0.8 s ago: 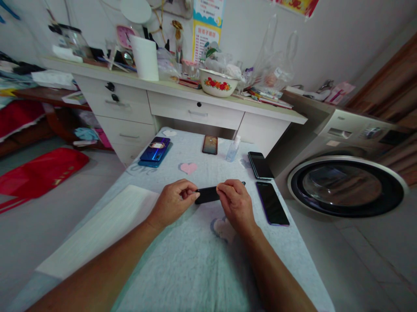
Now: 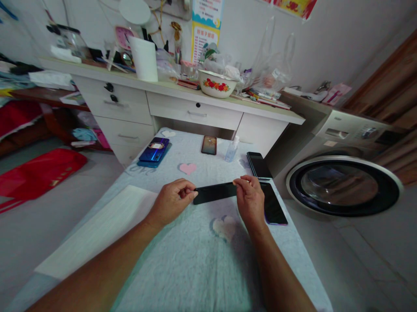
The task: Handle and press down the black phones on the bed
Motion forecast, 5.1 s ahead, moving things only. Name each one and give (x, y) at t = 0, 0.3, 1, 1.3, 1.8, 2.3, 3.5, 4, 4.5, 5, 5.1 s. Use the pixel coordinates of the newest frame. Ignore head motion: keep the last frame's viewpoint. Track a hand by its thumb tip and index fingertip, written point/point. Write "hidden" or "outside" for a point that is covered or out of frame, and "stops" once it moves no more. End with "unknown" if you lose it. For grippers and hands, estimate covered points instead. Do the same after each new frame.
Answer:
small peach cleaning pad: hidden hidden (232, 196) (235, 198) (240, 200) (244, 201) hidden hidden hidden hidden hidden
right hand: (239, 184)/(233, 182) (235, 186)/(233, 181) (236, 189)/(233, 182) (240, 187)/(234, 182) (239, 187)/(237, 186) (243, 185)/(245, 185) (241, 182)/(242, 182) (239, 185)/(234, 180) (237, 185)/(233, 180) (224, 192)/(217, 182) (221, 193)/(214, 183)

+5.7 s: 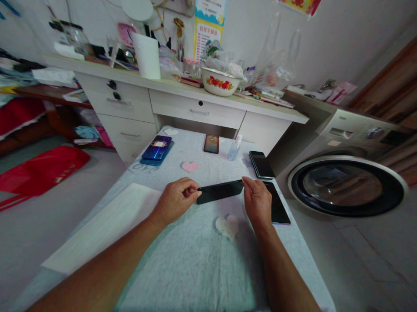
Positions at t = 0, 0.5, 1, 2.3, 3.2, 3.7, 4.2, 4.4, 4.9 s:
right hand: (247, 183)/(242, 178) (229, 187)/(223, 181) (213, 195)/(209, 185) (215, 196)/(209, 188) (227, 192)/(219, 182) (210, 197)/(203, 188) (209, 197)/(201, 191) stops

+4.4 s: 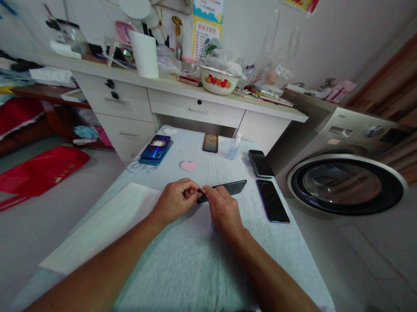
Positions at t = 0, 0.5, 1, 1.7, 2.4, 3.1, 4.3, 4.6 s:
right hand: (209, 195)/(202, 189) (211, 196)/(203, 191) (222, 191)/(215, 184) (243, 183)/(237, 178) (226, 189)/(220, 182) (208, 196)/(200, 191) (227, 189)/(220, 181) (234, 186)/(228, 178)

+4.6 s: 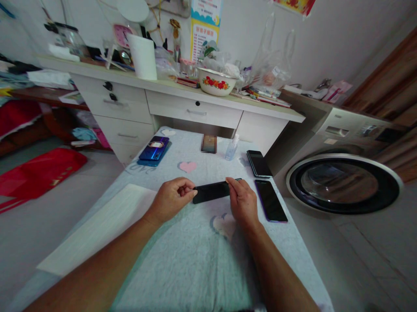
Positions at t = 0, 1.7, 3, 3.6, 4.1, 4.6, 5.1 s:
right hand: (232, 186)/(226, 179) (242, 181)/(238, 178) (242, 180)/(237, 178) (239, 180)/(235, 178) (240, 179)/(236, 176) (235, 184)/(230, 187) (240, 180)/(235, 178)

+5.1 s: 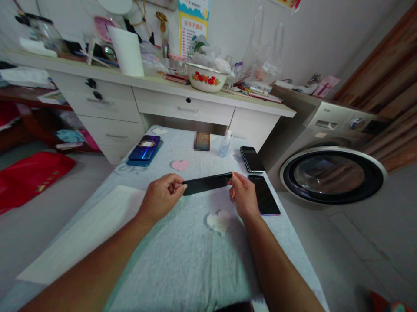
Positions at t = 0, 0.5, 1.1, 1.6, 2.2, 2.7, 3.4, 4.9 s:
black smartphone: (207, 183) (207, 183) (208, 183) (208, 183) (212, 178) (209, 181) (199, 181) (197, 180)
left hand: (186, 186)/(184, 186) (185, 186)/(183, 186) (186, 186)/(184, 186) (186, 185)/(185, 186) (188, 188)/(189, 188) (193, 192)/(194, 191) (194, 191)/(197, 187) (191, 187)/(195, 182)
right hand: (233, 176)/(228, 174) (228, 182)/(224, 187) (229, 179)/(225, 183) (230, 179)/(225, 179) (240, 177)/(236, 167) (231, 183)/(226, 170) (214, 193)/(207, 177) (221, 192)/(214, 173)

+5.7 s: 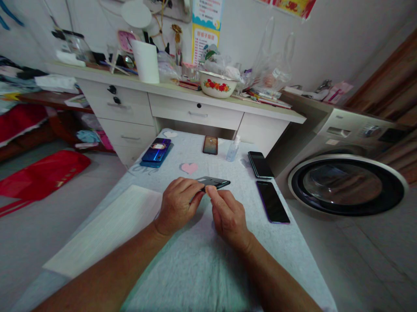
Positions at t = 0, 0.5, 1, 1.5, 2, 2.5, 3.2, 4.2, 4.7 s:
black smartphone: (208, 184) (206, 184) (209, 184) (207, 184) (209, 185) (211, 191) (215, 193) (218, 186) (216, 185)
small peach cleaning pad: hidden hidden (213, 186) (228, 181) (231, 182) (230, 185) hidden (218, 185) (212, 187)
left hand: (203, 192)/(206, 188) (200, 191)/(204, 187) (202, 191)/(205, 188) (200, 191)/(203, 187) (202, 192)/(205, 187) (206, 194)/(209, 191) (211, 205)/(213, 198) (205, 198)/(207, 194) (202, 200)/(203, 199)
right hand: (216, 203)/(208, 185) (229, 195)/(223, 177) (220, 200)/(213, 183) (230, 190)/(225, 176) (232, 187)/(228, 176) (233, 193)/(228, 176) (231, 195)/(225, 180) (223, 196)/(216, 179) (218, 197)/(209, 181)

